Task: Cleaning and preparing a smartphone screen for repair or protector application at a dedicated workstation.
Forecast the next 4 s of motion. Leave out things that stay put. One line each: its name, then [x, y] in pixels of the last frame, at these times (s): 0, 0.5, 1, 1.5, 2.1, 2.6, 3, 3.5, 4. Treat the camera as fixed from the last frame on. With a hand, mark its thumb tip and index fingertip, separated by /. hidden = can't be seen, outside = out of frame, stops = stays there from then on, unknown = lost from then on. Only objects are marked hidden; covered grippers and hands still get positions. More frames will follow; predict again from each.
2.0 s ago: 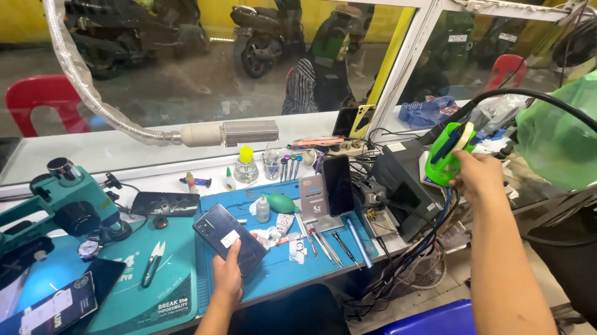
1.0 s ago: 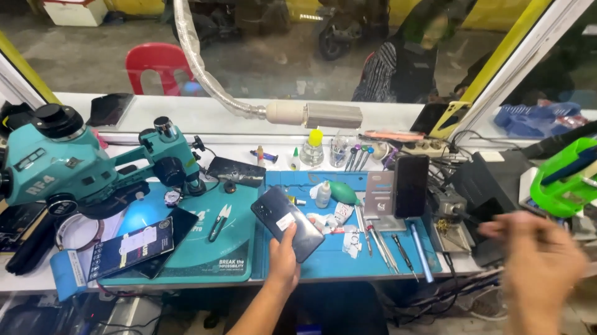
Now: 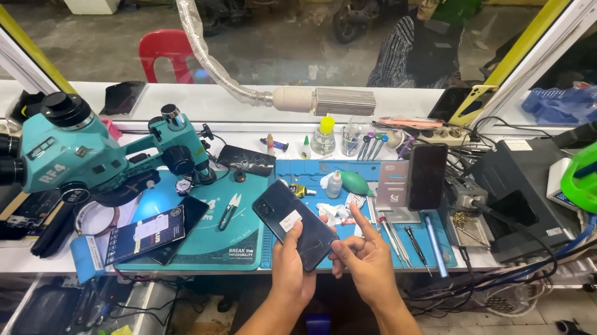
dark smartphone with white sticker: [295, 224] [316, 241] [328, 272] [330, 273] [335, 282] [331, 221] [309, 214] [304, 219] [305, 221]
left hand: [298, 223]/[315, 219] [317, 237]/[340, 234] [333, 280]/[346, 280] [335, 283]/[347, 284] [334, 290]/[348, 293] [243, 216]/[310, 221] [327, 231]/[305, 209] [321, 236]/[308, 207] [321, 242]/[306, 206]
right hand: [333, 244]/[352, 204] [329, 249]/[331, 224] [353, 224]/[341, 223] [351, 229]/[345, 230] [344, 243]/[340, 250] [368, 220]/[364, 223] [335, 237]/[341, 234] [325, 249]/[327, 245] [334, 252]/[334, 240]

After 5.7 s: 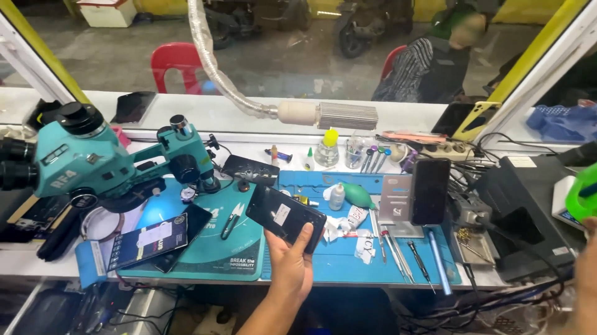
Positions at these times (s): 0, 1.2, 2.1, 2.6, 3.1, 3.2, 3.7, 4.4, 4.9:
dark smartphone with white sticker: [285, 218] [287, 228] [299, 228] [288, 217] [290, 214] [293, 216] [285, 218] [324, 247] [308, 237]
left hand: [310, 225]/[273, 205] [314, 246]/[272, 218] [310, 241]/[293, 217] [307, 227]/[290, 212] [309, 225]/[288, 206] [313, 227]/[291, 209] [308, 233]/[281, 213] [322, 253]/[330, 236] [318, 252]/[313, 231]
right hand: [586, 218]/[554, 218] [334, 247]/[351, 207] outside outside unknown

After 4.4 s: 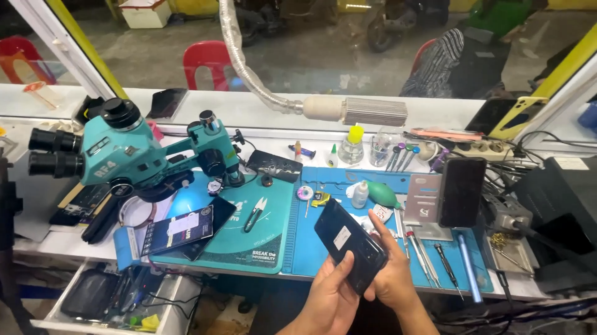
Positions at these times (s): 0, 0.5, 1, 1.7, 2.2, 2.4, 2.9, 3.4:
dark smartphone with white sticker: [350, 245] [334, 233] [336, 242] [321, 231] [318, 229] [318, 229] [346, 251] [343, 253]
left hand: [348, 251]/[357, 234] [344, 249]/[339, 228] [334, 238]/[335, 228] [322, 226]/[319, 214] [322, 223]/[319, 214] [321, 222]/[317, 211] [360, 251]/[345, 227] [357, 251]/[344, 227]
right hand: [352, 272]/[371, 212] [370, 261]/[363, 240] [345, 267]/[347, 260] outside unknown

